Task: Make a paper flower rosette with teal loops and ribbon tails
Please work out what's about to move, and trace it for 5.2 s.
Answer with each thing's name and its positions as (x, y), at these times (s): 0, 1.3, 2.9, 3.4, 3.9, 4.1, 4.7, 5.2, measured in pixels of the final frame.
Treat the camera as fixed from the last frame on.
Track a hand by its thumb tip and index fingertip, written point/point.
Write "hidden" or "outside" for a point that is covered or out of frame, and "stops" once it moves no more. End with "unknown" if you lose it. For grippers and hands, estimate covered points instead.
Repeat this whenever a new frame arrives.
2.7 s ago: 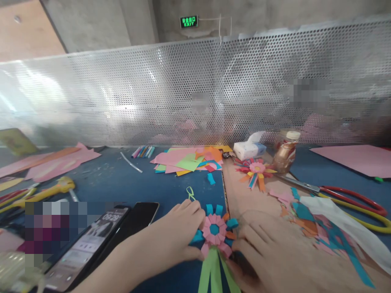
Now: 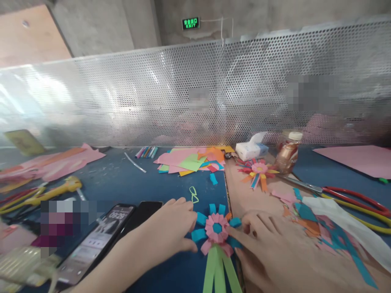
left hand: (196, 251)/(191, 233) (199, 244)/(194, 233) (197, 218)/(195, 218) (197, 216)/(199, 211) (205, 214)/(205, 209) (221, 266)/(222, 212) unknown
right hand: (242, 246)/(236, 235) (240, 246)/(231, 236) (249, 227)/(242, 225) unknown

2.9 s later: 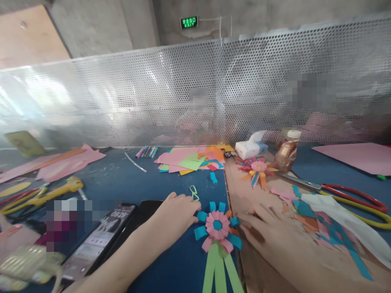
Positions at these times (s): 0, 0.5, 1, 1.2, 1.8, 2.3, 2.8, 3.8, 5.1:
pink paper flower rosette with teal loops: (218, 225) (218, 225) (218, 225) (218, 225) (218, 225) (218, 225) (217, 225) (216, 216) (237, 230)
left hand: (197, 216)/(196, 216) (197, 213)/(199, 209) (205, 212)/(205, 207) (221, 261)/(221, 209) unknown

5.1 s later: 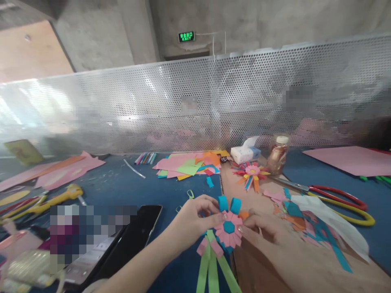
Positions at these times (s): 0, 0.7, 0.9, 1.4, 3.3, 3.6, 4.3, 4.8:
pink paper flower rosette with teal loops: (229, 228) (233, 227) (235, 232) (233, 228) (249, 229) (235, 212) (219, 212) (220, 216)
left hand: (225, 216)/(219, 223) (228, 225)/(228, 228) (227, 232)/(232, 227) (228, 242)/(237, 236) (214, 218)/(210, 220) (199, 226)/(194, 216) (192, 222)/(194, 213) (193, 224)/(198, 216)
right hand: (242, 224)/(242, 239) (246, 234)/(240, 214) (258, 248)/(247, 230) (256, 259)/(241, 239) (245, 211)/(249, 225) (228, 196)/(236, 209) (220, 199)/(231, 213) (222, 205)/(221, 200)

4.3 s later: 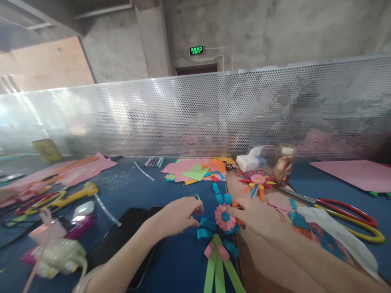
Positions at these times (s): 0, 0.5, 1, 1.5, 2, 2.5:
pink paper flower rosette with teal loops: (225, 216) (226, 222) (217, 229) (216, 232) stops
left hand: (199, 225)/(202, 217) (200, 227)/(205, 221) (200, 224)/(205, 221) (200, 225)/(206, 220) (202, 221)/(210, 218) (207, 228)/(215, 237)
right hand: (227, 204)/(237, 218) (228, 211)/(226, 207) (223, 218)/(223, 216) (223, 219)/(223, 215) (247, 225)/(233, 226) (245, 224)/(235, 227)

